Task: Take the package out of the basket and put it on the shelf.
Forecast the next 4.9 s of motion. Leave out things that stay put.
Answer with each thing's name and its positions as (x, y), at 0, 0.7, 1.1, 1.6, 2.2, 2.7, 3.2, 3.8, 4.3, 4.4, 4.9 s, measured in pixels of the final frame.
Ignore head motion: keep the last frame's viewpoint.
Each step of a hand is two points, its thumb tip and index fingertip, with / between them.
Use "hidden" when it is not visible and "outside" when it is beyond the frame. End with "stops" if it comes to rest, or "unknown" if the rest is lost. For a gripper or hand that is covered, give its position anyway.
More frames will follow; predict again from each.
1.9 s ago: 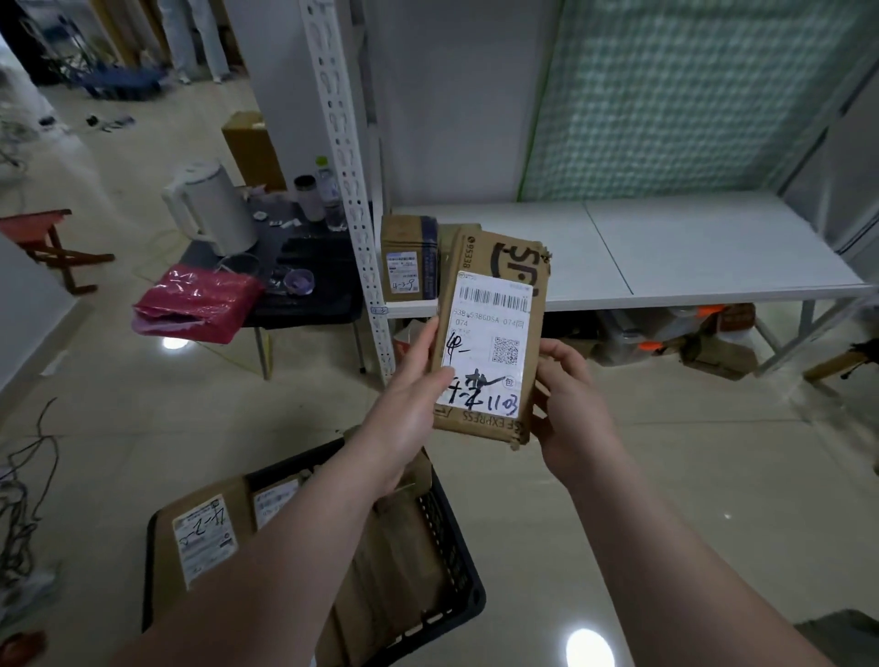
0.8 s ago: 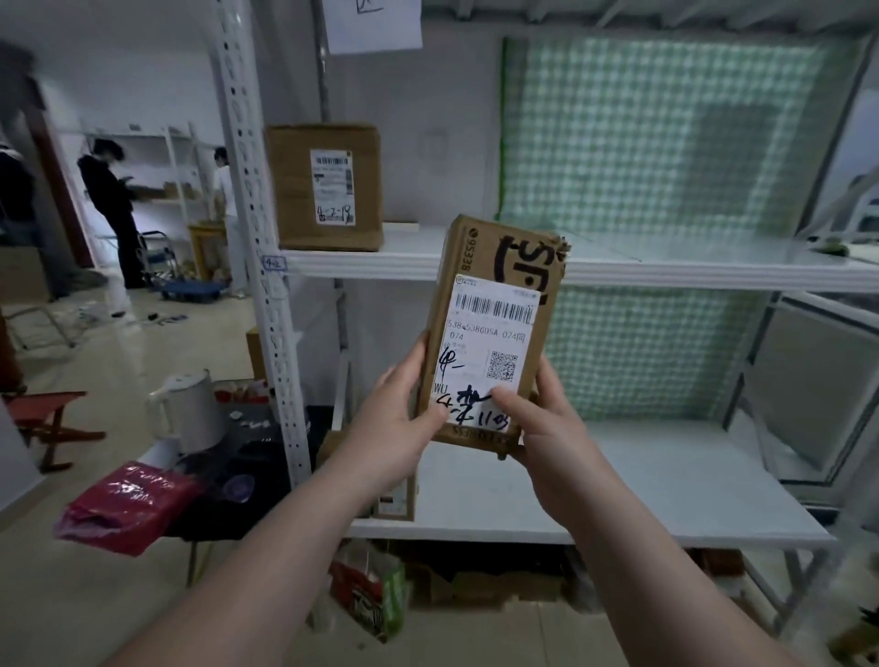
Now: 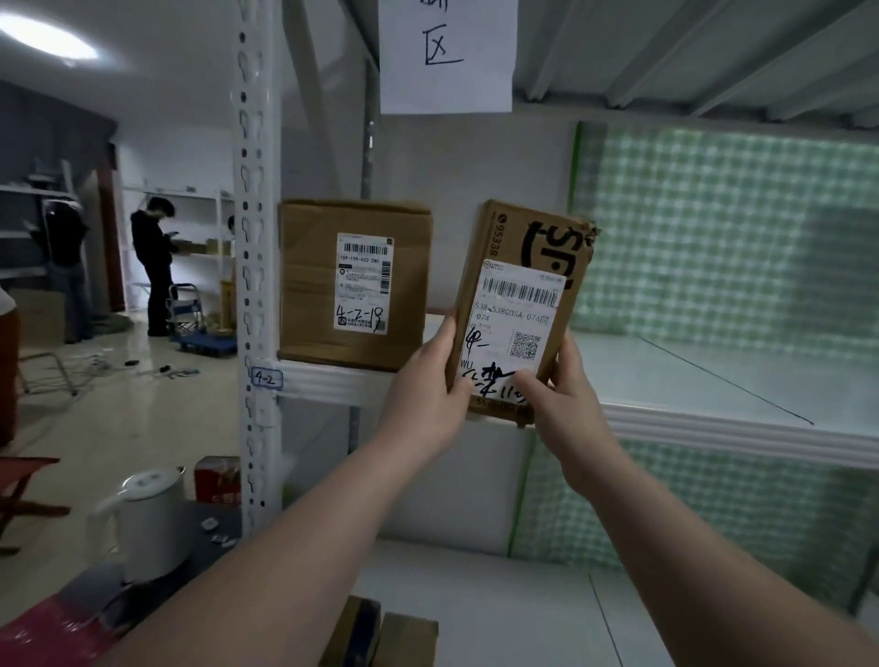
narrow SF Express cardboard box: (522, 312) (485, 303) (481, 300) (469, 298) (465, 298) (464, 296) (465, 299) hidden hidden hidden hidden
left hand: (471, 371)/(457, 300) (439, 373)/(422, 362) (427, 384)/(420, 389) (417, 390)/(416, 392) (419, 397)/(418, 393) (418, 399)/(418, 393) (418, 422)/(421, 398) outside unknown
right hand: (518, 373)/(535, 314) (480, 358)/(516, 309) (473, 371)/(501, 319) (468, 377)/(489, 326) (472, 343)/(484, 325) (477, 346)/(495, 326) (492, 404)/(506, 366) outside outside outside outside

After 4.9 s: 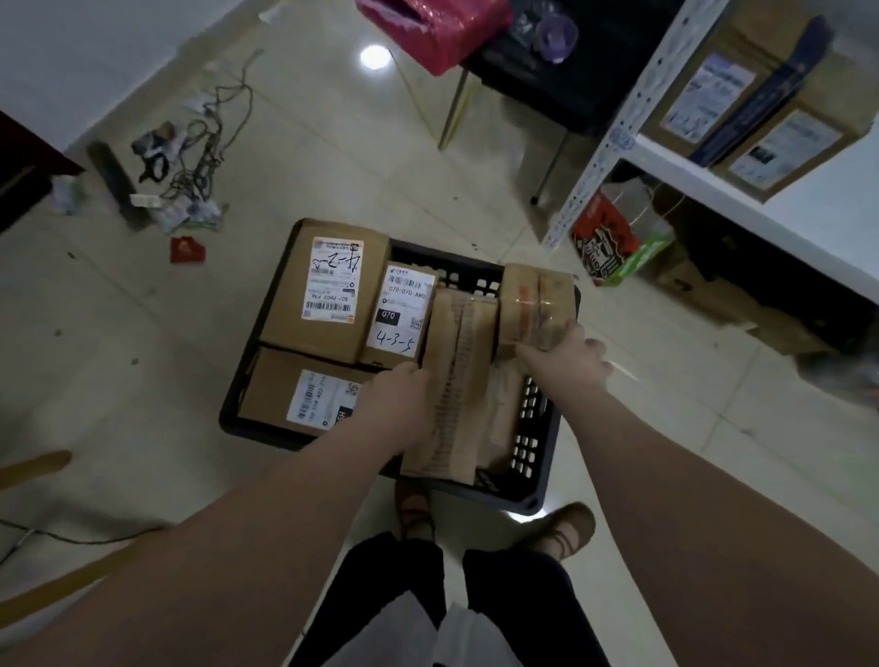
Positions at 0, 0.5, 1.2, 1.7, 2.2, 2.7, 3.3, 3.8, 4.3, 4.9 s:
small taped cardboard box marked 4-3-11: (536, 309) (533, 315) (534, 312) (534, 314) (556, 314) (623, 308) outside outside outside outside
left hand: (434, 407)/(431, 392) (426, 407)/(437, 376) (435, 405)/(438, 386) (430, 400)/(434, 382) (462, 376)/(442, 372) (622, 325)/(578, 286) outside outside outside outside
right hand: (522, 346)/(565, 331) (516, 343)/(571, 325) (489, 343)/(563, 309) (495, 343)/(556, 302) (517, 336)/(588, 299) (657, 363)/(601, 316) outside/(859, 329) outside outside outside

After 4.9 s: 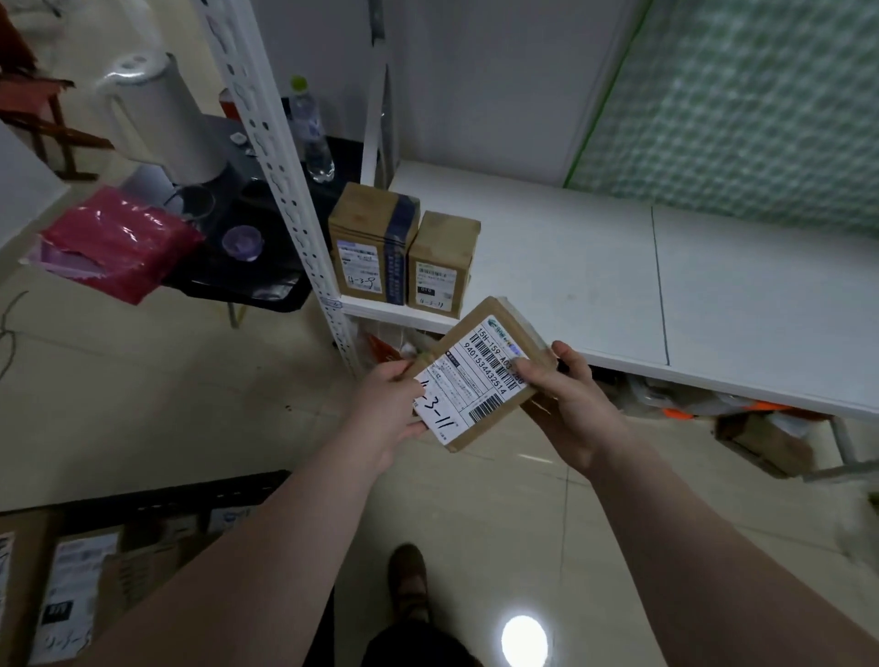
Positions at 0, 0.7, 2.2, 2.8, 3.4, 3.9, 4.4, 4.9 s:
small taped cardboard box marked 4-3-11: (481, 371) (499, 307) (498, 292) (497, 286) stops
tall cardboard box marked 4-3-13: (141, 584) (141, 584) (141, 584) (141, 584) (141, 584) (141, 584) (149, 615) (144, 654)
left hand: (425, 385)/(430, 369) (460, 331)/(466, 320) (453, 345)/(451, 321) (451, 350)/(452, 321) (451, 356)/(453, 320) (382, 411)/(387, 398) (185, 604)/(176, 574) outside/(82, 664)
right hand: (513, 372)/(539, 340) (492, 330)/(517, 311) (486, 323)/(515, 287) (487, 319)/(510, 286) (486, 321)/(516, 293) (470, 383)/(464, 379) (301, 525)/(299, 520) outside/(154, 658)

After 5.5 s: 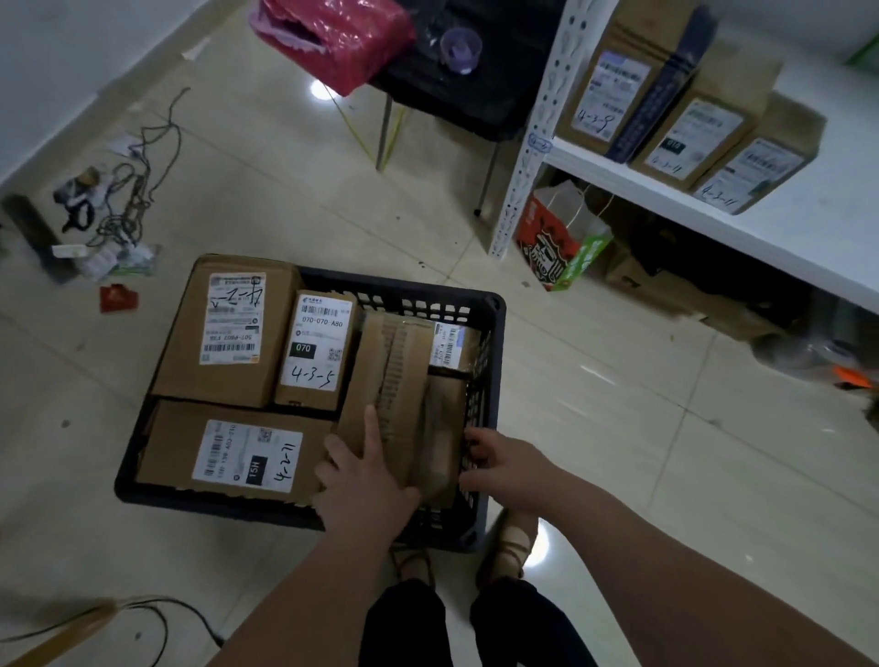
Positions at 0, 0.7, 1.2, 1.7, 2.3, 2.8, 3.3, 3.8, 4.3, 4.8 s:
tall cardboard box marked 4-3-13: (385, 399) (446, 291) (811, 97) outside outside outside outside outside outside outside
left hand: (419, 482)/(363, 399) (374, 394)/(396, 312) (627, 266)/(572, 160) outside/(809, 213) outside outside outside (822, 221)/(830, 195) (765, 236)/(759, 218) (736, 251)/(751, 228)
right hand: (451, 473)/(459, 424) (480, 342)/(492, 283) (693, 319)/(698, 181) outside/(823, 311) outside outside outside (859, 242)/outside (818, 247)/(856, 196) (814, 240)/(851, 193)

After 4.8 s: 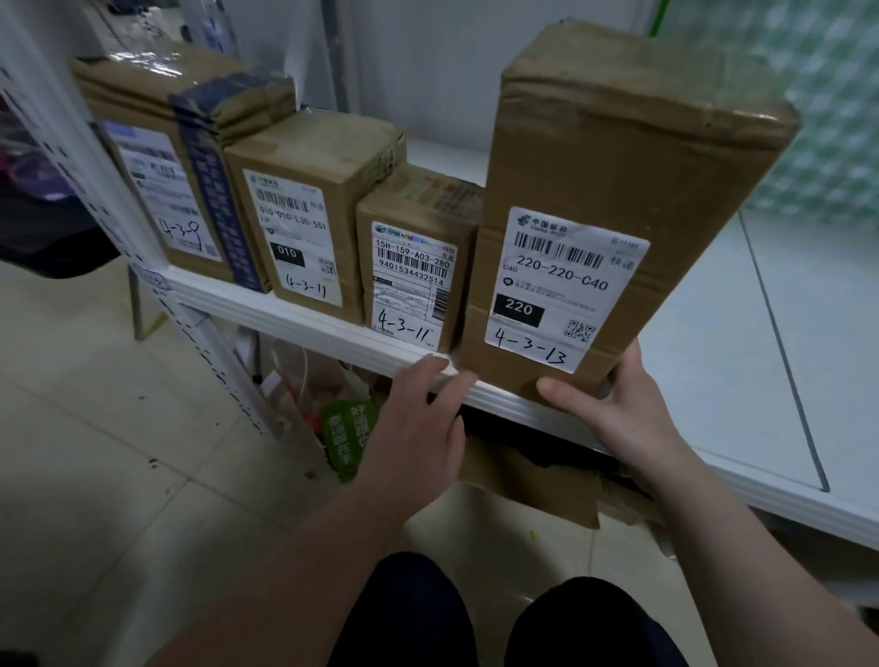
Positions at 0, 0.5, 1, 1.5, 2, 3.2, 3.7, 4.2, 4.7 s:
tall cardboard box marked 4-3-13: (597, 227) (598, 213) (605, 206) (606, 206) (598, 211) (575, 220) stops
left hand: (455, 415)/(463, 373) (456, 423)/(463, 363) (464, 423)/(462, 355) (467, 425)/(463, 356) (464, 427)/(460, 358) (461, 430)/(453, 400) unknown
right hand: (542, 386)/(592, 300) (527, 367)/(581, 302) (529, 355)/(592, 293) (535, 366)/(599, 274) (530, 362)/(582, 280) (581, 418)/(605, 376) unknown

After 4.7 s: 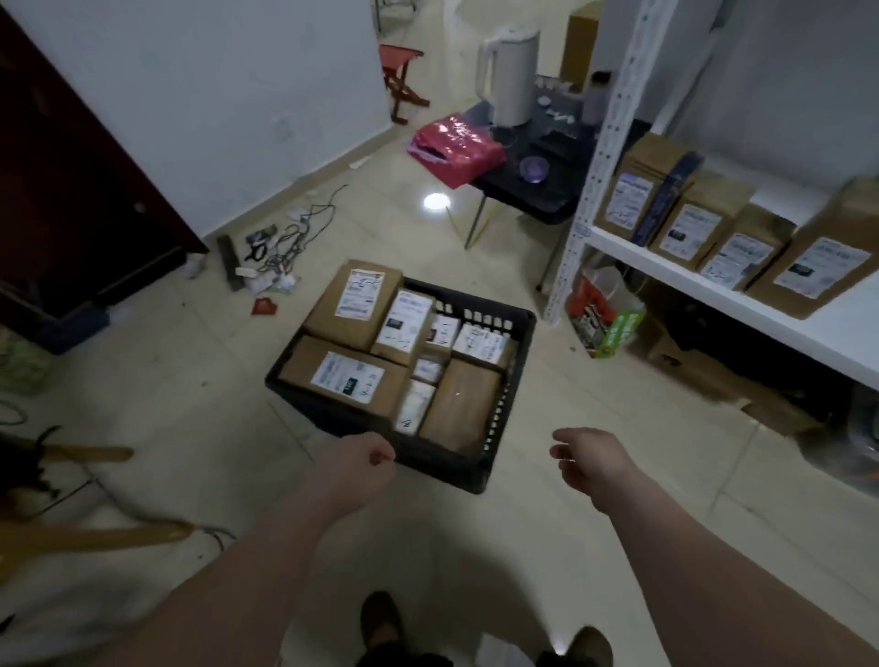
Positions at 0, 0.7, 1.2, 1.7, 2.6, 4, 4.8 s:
wide cardboard box with orange-logo label marked 4-2: (354, 304) (354, 304) (351, 304) (351, 299) (322, 247) (406, 100) hidden
left hand: (392, 452)/(396, 451) (258, 369)/(263, 363) (290, 318)/(290, 316) (306, 286)/(305, 291) (252, 212)/(318, 156) (288, 24)/(313, 52) unknown
right hand: (555, 436)/(553, 441) (367, 365)/(369, 371) (347, 314)/(351, 316) (363, 287)/(353, 293) (225, 148)/(252, 135) (284, 65)/(376, 79) unknown

